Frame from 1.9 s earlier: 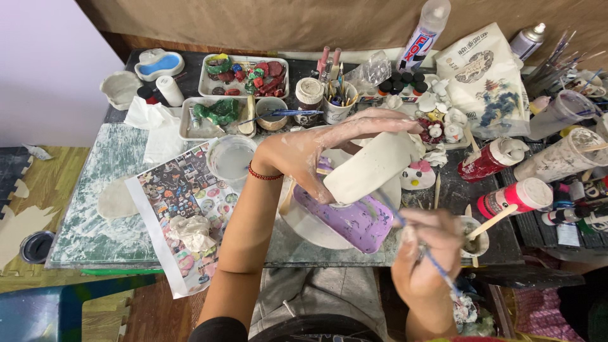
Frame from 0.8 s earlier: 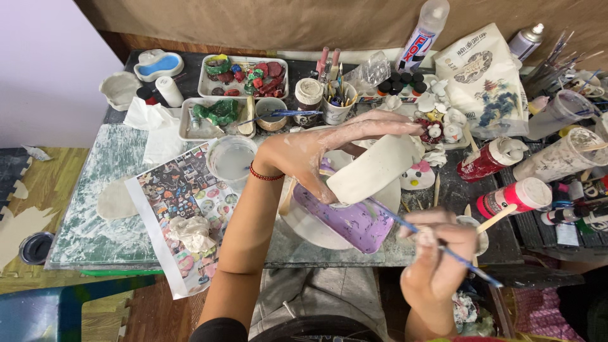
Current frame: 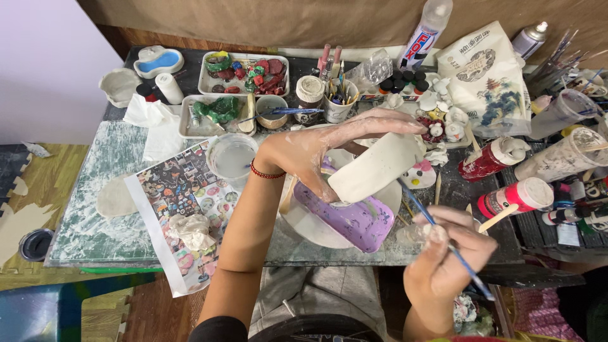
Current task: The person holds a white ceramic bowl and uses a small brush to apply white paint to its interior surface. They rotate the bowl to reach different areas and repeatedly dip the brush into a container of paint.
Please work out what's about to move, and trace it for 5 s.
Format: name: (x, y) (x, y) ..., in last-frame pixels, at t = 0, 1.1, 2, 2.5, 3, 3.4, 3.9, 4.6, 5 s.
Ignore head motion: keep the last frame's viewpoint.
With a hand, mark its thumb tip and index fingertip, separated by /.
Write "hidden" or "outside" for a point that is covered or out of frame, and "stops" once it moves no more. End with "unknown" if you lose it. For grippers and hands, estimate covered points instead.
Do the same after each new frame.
white ceramic bowl: (375, 168) (376, 162) (377, 144) (371, 132) (381, 149) (392, 164) (400, 168) (401, 165) (396, 161)
thin blue paintbrush: (443, 237) (431, 238) (384, 218) (399, 217) (483, 261) (443, 253) (468, 249) (467, 237) (448, 237)
left hand: (330, 213)/(403, 132) (327, 209)/(398, 125) (342, 189)/(390, 83) (342, 190)/(380, 94) (364, 203)/(392, 116) (377, 199)/(413, 134) (388, 206)/(419, 151) (389, 203)/(422, 150) (390, 198)/(416, 139)
right hand: (432, 230)/(445, 230) (421, 225)/(434, 227) (385, 219)/(390, 219) (408, 215)/(407, 221) (495, 269)/(500, 258) (435, 241)/(430, 242) (452, 234)/(466, 236) (454, 226)/(467, 228) (439, 225)/(453, 225)

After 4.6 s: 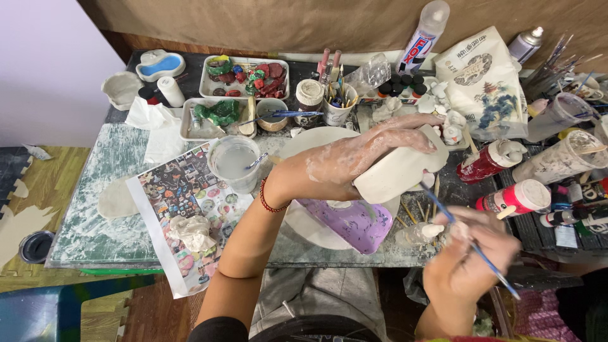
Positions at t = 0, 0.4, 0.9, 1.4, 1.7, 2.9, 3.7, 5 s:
white ceramic bowl: (401, 167) (396, 163) (395, 160) (395, 157) (394, 155) (392, 157) (387, 146) (356, 191)
thin blue paintbrush: (466, 238) (448, 238) (463, 236) (464, 232) (452, 242) (447, 241) (467, 259) (465, 256)
left hand: (389, 205)/(421, 152) (390, 200)/(416, 141) (383, 203)/(413, 137) (382, 196)/(412, 132) (382, 195)/(410, 132) (372, 196)/(416, 129) (375, 197)/(398, 115) (315, 164)/(366, 157)
right hand: (454, 228)/(467, 230) (439, 226)/(453, 226) (455, 224)/(465, 228) (456, 220)/(466, 221) (441, 229)/(451, 231) (437, 224)/(450, 228) (471, 246)/(477, 249) (489, 262)/(472, 259)

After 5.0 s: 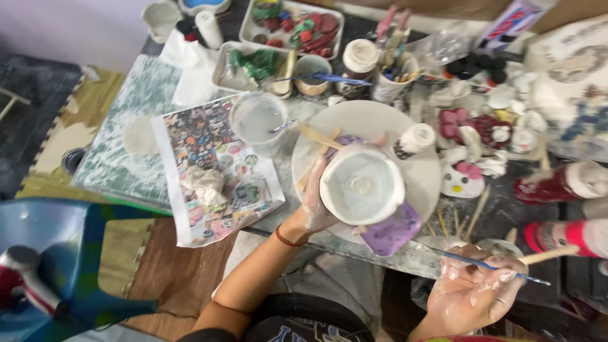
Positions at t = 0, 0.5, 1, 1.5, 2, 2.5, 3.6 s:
white ceramic bowl: (362, 184) (357, 199) (343, 196) (344, 205) (341, 211) (343, 216) (352, 232)
thin blue paintbrush: (480, 263) (450, 252) (445, 259) (445, 254) (434, 247) (423, 246) (451, 256)
left hand: (316, 152)/(375, 145) (325, 153)/(387, 161) (309, 160)/(361, 156) (310, 178)/(361, 174) (312, 195)/(360, 184) (315, 200)/(360, 187) (315, 218)/(343, 222)
right hand: (508, 272)/(487, 266) (469, 250)/(456, 251) (447, 255)/(452, 255) (465, 253)/(456, 239) (453, 244)/(439, 243) (443, 245)/(432, 243) (464, 256)/(446, 251)

